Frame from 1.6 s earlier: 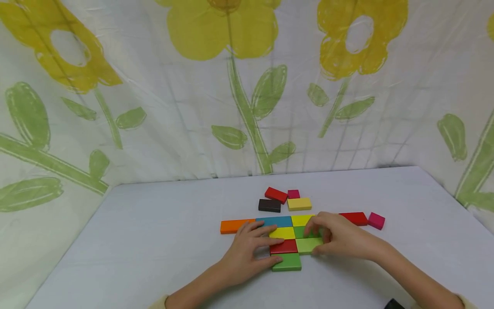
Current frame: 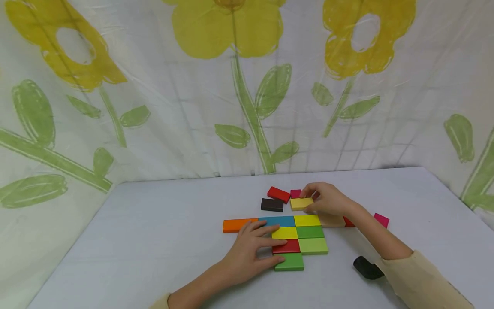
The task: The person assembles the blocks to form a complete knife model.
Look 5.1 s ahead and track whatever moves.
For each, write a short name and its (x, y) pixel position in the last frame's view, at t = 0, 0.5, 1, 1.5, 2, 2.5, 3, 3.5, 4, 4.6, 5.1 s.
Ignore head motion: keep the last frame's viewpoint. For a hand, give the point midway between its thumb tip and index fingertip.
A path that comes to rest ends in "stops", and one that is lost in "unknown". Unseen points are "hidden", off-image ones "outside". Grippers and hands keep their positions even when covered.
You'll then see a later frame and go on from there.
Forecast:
pale yellow rectangular block: (302, 203) (304, 204) (312, 216) (318, 236) (319, 255) (318, 260) stops
right hand: (299, 206) (301, 206) (309, 217) (314, 239) (316, 257) (315, 262) (314, 263) (314, 263) (316, 257) (306, 229) (293, 204)

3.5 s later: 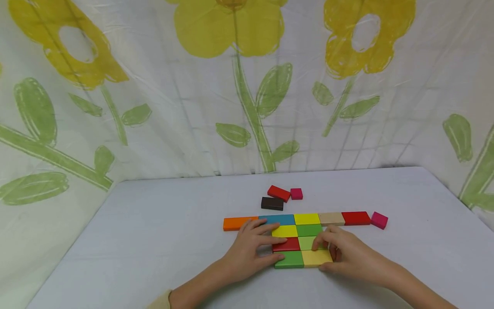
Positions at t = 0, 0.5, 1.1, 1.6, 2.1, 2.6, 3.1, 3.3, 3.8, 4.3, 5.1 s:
right hand: (313, 261) (316, 255) (305, 227) (293, 202) (282, 189) (278, 191) (276, 189) (273, 189) (272, 191) (272, 188) (279, 189)

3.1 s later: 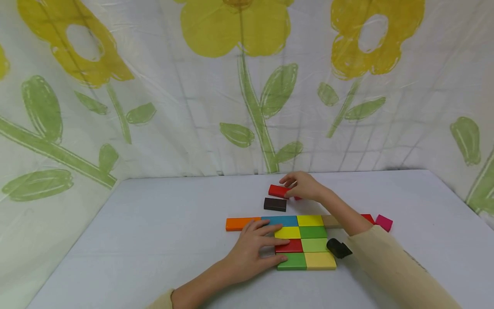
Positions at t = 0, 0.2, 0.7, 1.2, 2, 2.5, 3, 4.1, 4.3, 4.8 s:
red rectangular block: (279, 191) (279, 191) (280, 191) (280, 188) (286, 190) (295, 198) (305, 208) (326, 222) (330, 225) (337, 228)
right hand: (279, 190) (276, 190) (275, 192) (275, 189) (282, 190) (290, 199) (299, 210) (321, 224) (325, 226) (333, 229)

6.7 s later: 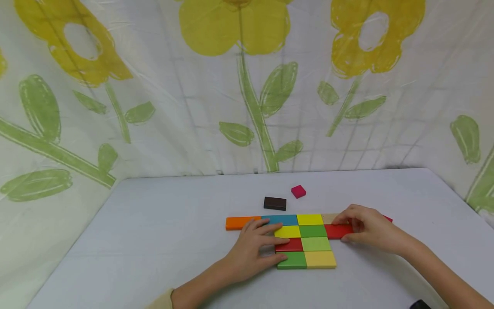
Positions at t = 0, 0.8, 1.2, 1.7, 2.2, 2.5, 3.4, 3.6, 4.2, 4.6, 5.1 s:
dark brown rectangular block: (275, 203) (275, 203) (275, 203) (275, 203) (275, 203) (275, 203) (274, 204) (275, 204) (278, 204) (288, 205) (303, 211)
right hand: (334, 234) (335, 233) (336, 228) (326, 216) (303, 204) (289, 199) (272, 203) (272, 205) (275, 205) (284, 206) (299, 214)

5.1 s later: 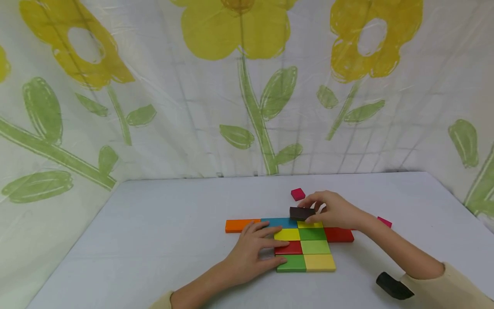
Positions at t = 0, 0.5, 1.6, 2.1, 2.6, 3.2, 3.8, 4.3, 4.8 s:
dark brown rectangular block: (303, 214) (315, 223) (340, 241) (345, 246) stops
right hand: (298, 216) (311, 225) (339, 242) (345, 247) (345, 249) (346, 249) (343, 249) (343, 248) (349, 242)

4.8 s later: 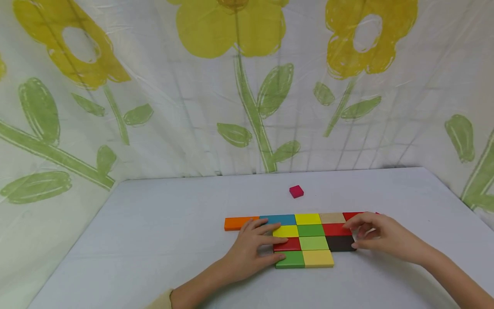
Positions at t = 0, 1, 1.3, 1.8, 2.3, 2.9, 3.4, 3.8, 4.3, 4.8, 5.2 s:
small magenta square block: (381, 218) (381, 218) (381, 221) (382, 224) (384, 226) (386, 225) (384, 222) (373, 220) (362, 226) (357, 228) (357, 228)
right hand: (347, 238) (377, 218) (381, 220) (383, 223) (388, 225) (390, 226) (388, 224) (377, 223) (366, 228) (360, 230) (359, 230)

